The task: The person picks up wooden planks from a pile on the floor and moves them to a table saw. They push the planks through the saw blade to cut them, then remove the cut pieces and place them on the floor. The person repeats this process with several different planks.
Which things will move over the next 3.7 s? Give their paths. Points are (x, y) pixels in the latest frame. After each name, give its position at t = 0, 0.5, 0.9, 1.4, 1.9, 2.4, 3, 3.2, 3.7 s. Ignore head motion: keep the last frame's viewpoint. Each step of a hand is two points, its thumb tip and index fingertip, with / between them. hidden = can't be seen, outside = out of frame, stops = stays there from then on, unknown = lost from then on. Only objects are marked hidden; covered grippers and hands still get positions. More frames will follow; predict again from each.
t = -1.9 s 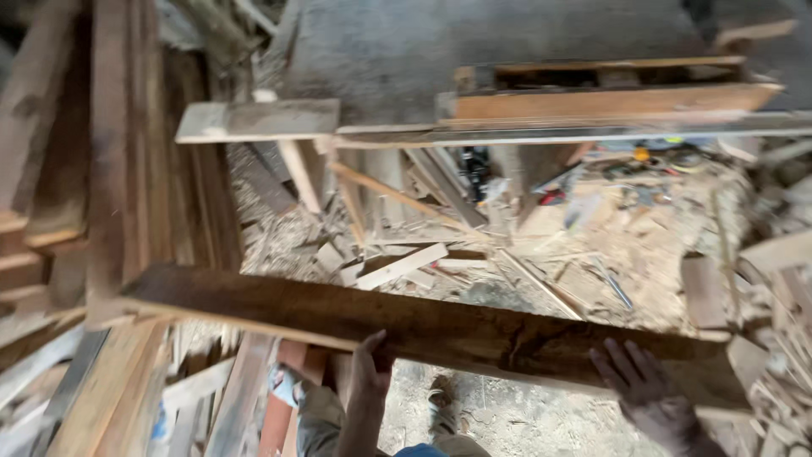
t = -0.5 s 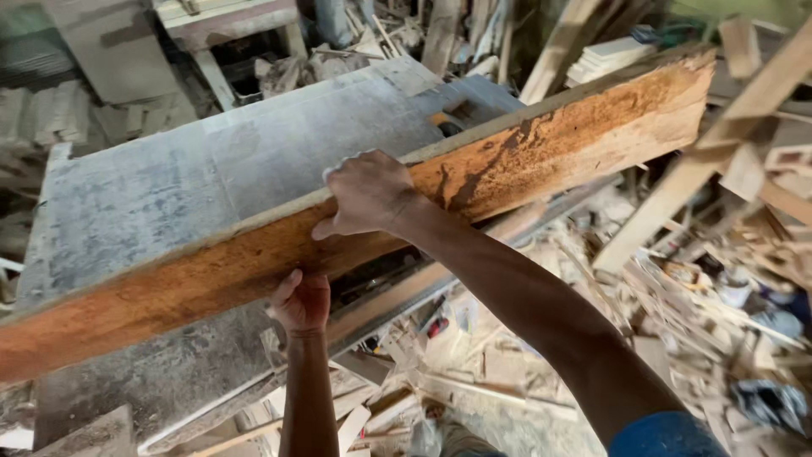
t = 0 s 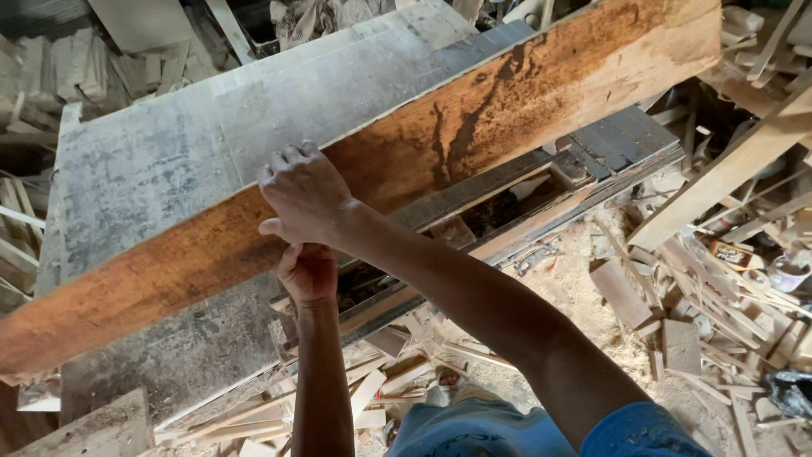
long brown wooden plank: (336, 190) (346, 207) (340, 216) (328, 201) (358, 225) (365, 252) (349, 262) (344, 262) (338, 266)
table saw sled with wooden box fence: (355, 146) (355, 146) (355, 146) (355, 146) (372, 159) (388, 179) (381, 179) stops
left hand: (296, 244)/(293, 230) (313, 254)/(299, 234) (317, 260)/(300, 239) (410, 285)/(392, 263) (437, 302)/(391, 272) (464, 336)/(408, 297) (455, 340)/(412, 298) (430, 343)/(403, 310) (274, 353)/(248, 290)
right hand: (267, 236)/(278, 193) (286, 239)/(296, 200) (274, 245)/(299, 201) (280, 244)/(302, 201) (314, 255)/(328, 218) (337, 260)/(368, 235) (321, 307)/(318, 241) stops

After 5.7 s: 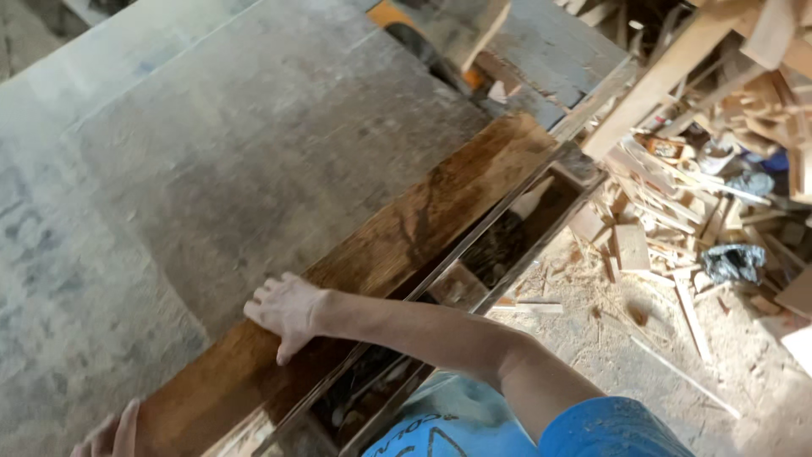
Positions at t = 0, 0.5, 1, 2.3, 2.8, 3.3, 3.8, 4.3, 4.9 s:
long brown wooden plank: (279, 333) (295, 320) (285, 332) (249, 325) (236, 339) (244, 334) (266, 306) (268, 273) (247, 249)
table saw sled with wooden box fence: (298, 197) (298, 197) (298, 197) (298, 197) (298, 197) (298, 197) (297, 139) (284, 123) (255, 110)
right hand: (280, 373)/(257, 321) (297, 364)/(284, 301) (300, 362)/(289, 301) (298, 318)/(280, 267) (286, 324)/(269, 271) (328, 288)/(316, 239) (390, 302)/(386, 239) (369, 279)/(370, 227) (352, 256)/(351, 208)

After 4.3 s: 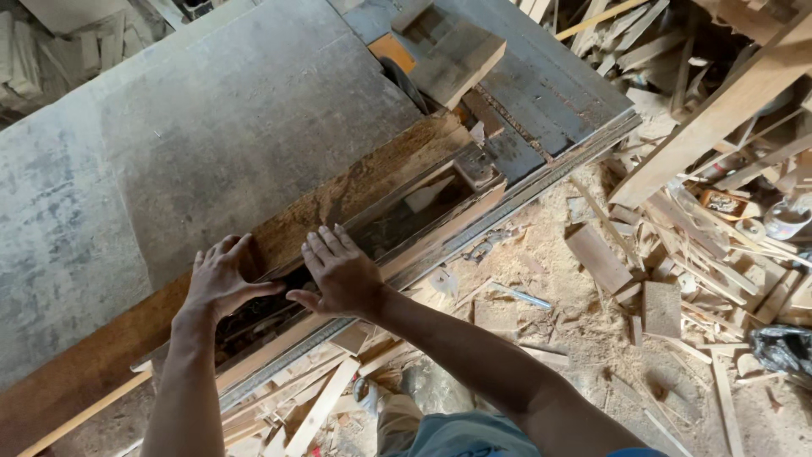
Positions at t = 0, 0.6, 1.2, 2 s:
long brown wooden plank: (216, 279) (205, 255) (192, 250) (191, 230)
table saw sled with wooden box fence: (266, 146) (246, 132) (237, 132) (228, 120)
left hand: (287, 298)/(251, 241) (277, 273)/(244, 221) (279, 256)/(245, 208) (273, 229)/(239, 188)
right hand: (287, 301)/(303, 253) (284, 277)/(293, 232) (283, 256)/(288, 216) (279, 231)/(281, 194)

